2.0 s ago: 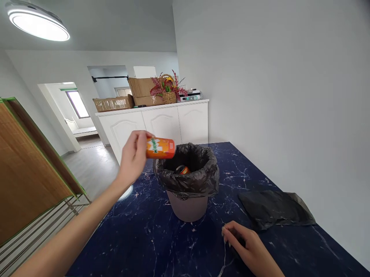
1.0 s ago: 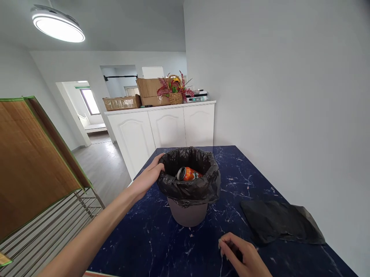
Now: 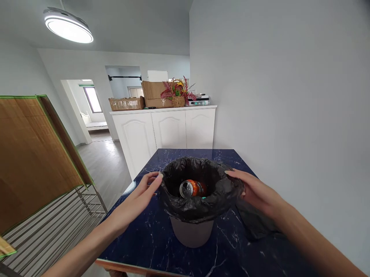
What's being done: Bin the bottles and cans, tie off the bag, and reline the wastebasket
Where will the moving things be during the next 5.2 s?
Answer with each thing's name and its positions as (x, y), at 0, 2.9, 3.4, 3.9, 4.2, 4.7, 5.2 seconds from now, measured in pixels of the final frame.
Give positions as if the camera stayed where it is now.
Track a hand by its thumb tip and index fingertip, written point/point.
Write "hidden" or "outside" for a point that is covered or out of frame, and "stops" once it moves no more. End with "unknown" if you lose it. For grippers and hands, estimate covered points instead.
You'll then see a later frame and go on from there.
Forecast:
filled black trash bag: (197, 199) (123, 228) (128, 260) (116, 257) (131, 252) (132, 261) (135, 261)
right hand: (225, 172)/(229, 177) (196, 207)/(198, 182) unknown

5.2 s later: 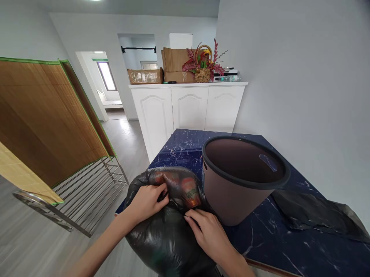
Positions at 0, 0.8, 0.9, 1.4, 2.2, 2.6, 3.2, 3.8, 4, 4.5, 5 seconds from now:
filled black trash bag: (168, 223) (166, 225) (164, 226) (172, 232) (178, 225) (176, 229) (175, 232) (169, 229) (169, 227) (173, 227) (177, 235)
left hand: (166, 195)/(164, 197) (162, 172)/(155, 186) (163, 173)/(157, 188) (179, 196)/(168, 207) (182, 218)/(157, 172) (162, 207)/(168, 201) (165, 195)/(167, 197) (176, 187)/(171, 190) (170, 181)/(166, 186) (158, 180)/(152, 190) (159, 192)/(153, 199)
right hand: (187, 216)/(184, 224) (185, 189)/(172, 187) (181, 186)/(170, 182) (181, 181)/(177, 189) (174, 176)/(163, 183) (172, 183)/(161, 200) (190, 199)/(166, 186) (192, 198)/(170, 174) (192, 199)/(172, 182) (204, 210)/(188, 208) (205, 218)/(204, 239)

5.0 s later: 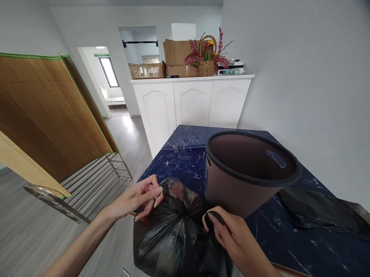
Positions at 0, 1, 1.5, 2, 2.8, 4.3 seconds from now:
filled black trash bag: (179, 231) (162, 230) (271, 198) (359, 173) (295, 158) (308, 159)
empty black trash bag: (325, 212) (325, 212) (325, 212) (325, 212) (325, 212) (316, 202)
left hand: (161, 188)/(155, 195) (140, 185)/(146, 187) (148, 182)/(149, 188) (179, 176)/(176, 181) (183, 176)/(179, 182) (180, 178)/(176, 179)
right hand: (209, 214)/(207, 235) (185, 222)/(175, 227) unknown

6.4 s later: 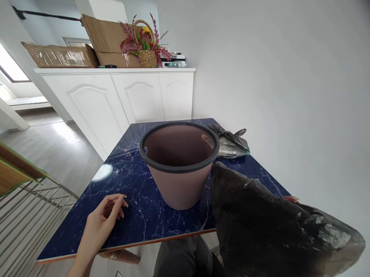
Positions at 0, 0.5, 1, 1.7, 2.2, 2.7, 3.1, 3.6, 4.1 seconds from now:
mauve wastebasket with dark rim: (180, 168) (180, 167) (182, 146) stops
empty black trash bag: hidden hidden (244, 216) (230, 213) (172, 212) (169, 195) (187, 208) (186, 211) (191, 217)
left hand: (125, 198)/(124, 200) (175, 226)/(183, 214) (184, 198)/(184, 185) (193, 189)/(191, 198) unknown

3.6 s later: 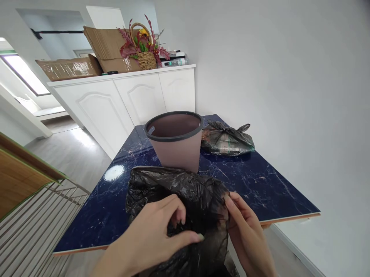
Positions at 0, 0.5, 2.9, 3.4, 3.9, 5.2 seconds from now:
mauve wastebasket with dark rim: (176, 144) (176, 144) (176, 144) (176, 144) (176, 144) (182, 155)
empty black trash bag: (182, 212) (187, 217) (170, 137) (173, 147) (175, 146) (187, 149)
left hand: (197, 235)/(181, 225) (175, 194)/(171, 199) (59, 125)/(41, 97) (100, 129)/(88, 111) (110, 125)/(97, 111) (133, 139)/(147, 141)
right hand: (225, 199)/(218, 197) (237, 193)/(230, 193) (145, 126)/(146, 127) unknown

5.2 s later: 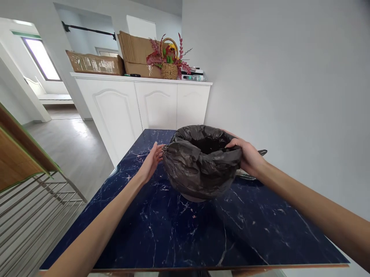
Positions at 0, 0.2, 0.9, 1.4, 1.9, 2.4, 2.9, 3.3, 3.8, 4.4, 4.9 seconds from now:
mauve wastebasket with dark rim: (201, 168) (206, 168) (251, 183) (286, 195) stops
empty black trash bag: (202, 162) (207, 165) (253, 172) (298, 179) stops
left hand: (158, 143)/(168, 147) (155, 149)/(163, 154) (152, 160)/(155, 166) (160, 167)/(159, 170) (164, 171)/(162, 172) (167, 169)/(166, 168) stops
right hand: (225, 145)/(217, 130) (233, 152)/(223, 129) unknown

